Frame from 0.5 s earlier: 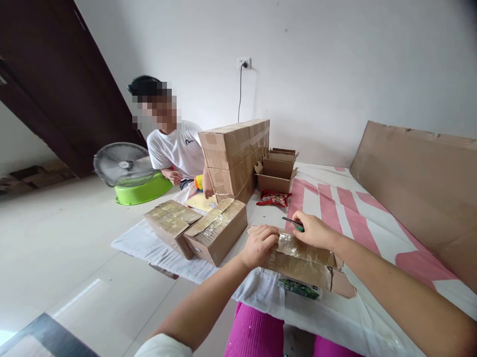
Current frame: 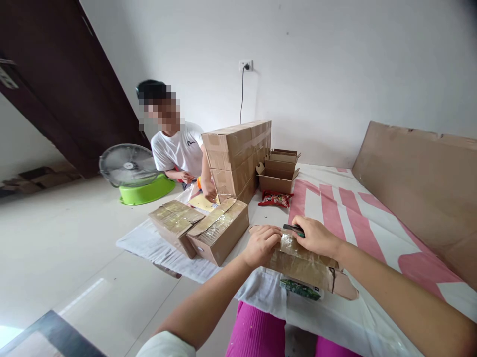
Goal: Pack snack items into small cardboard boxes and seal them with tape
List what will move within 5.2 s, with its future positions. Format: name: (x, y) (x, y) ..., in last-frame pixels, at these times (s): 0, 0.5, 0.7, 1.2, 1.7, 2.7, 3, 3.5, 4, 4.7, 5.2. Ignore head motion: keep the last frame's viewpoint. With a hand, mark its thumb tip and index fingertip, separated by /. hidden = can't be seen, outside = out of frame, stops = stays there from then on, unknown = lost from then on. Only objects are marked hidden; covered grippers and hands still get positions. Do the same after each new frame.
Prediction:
small taped cardboard box: (300, 264) (301, 265) (302, 266) (305, 269) (306, 265) (318, 265) (318, 263) (318, 268) (319, 267) (322, 262) (323, 263)
green-handled scissors: (298, 230) (303, 235) (305, 237) (310, 241) (312, 246) (346, 255) (356, 246) (331, 250) (346, 255) (373, 249) (385, 260)
left hand: (278, 239)/(282, 243) (279, 240)/(283, 245) (279, 242)/(283, 247) (283, 244)/(285, 249) (284, 237)/(288, 242) (294, 237)/(299, 242) (294, 236)/(297, 242) (296, 239)/(300, 244) (297, 240)/(299, 245) stops
right hand: (295, 235)/(294, 231) (296, 238)/(299, 238) (300, 242)/(301, 242) (306, 247)/(306, 247) (309, 247)/(301, 246) (341, 255)/(332, 260) (340, 250)/(331, 249) (320, 259)/(315, 250) (334, 254)/(331, 262) (356, 251)/(357, 255) (368, 260)/(367, 264)

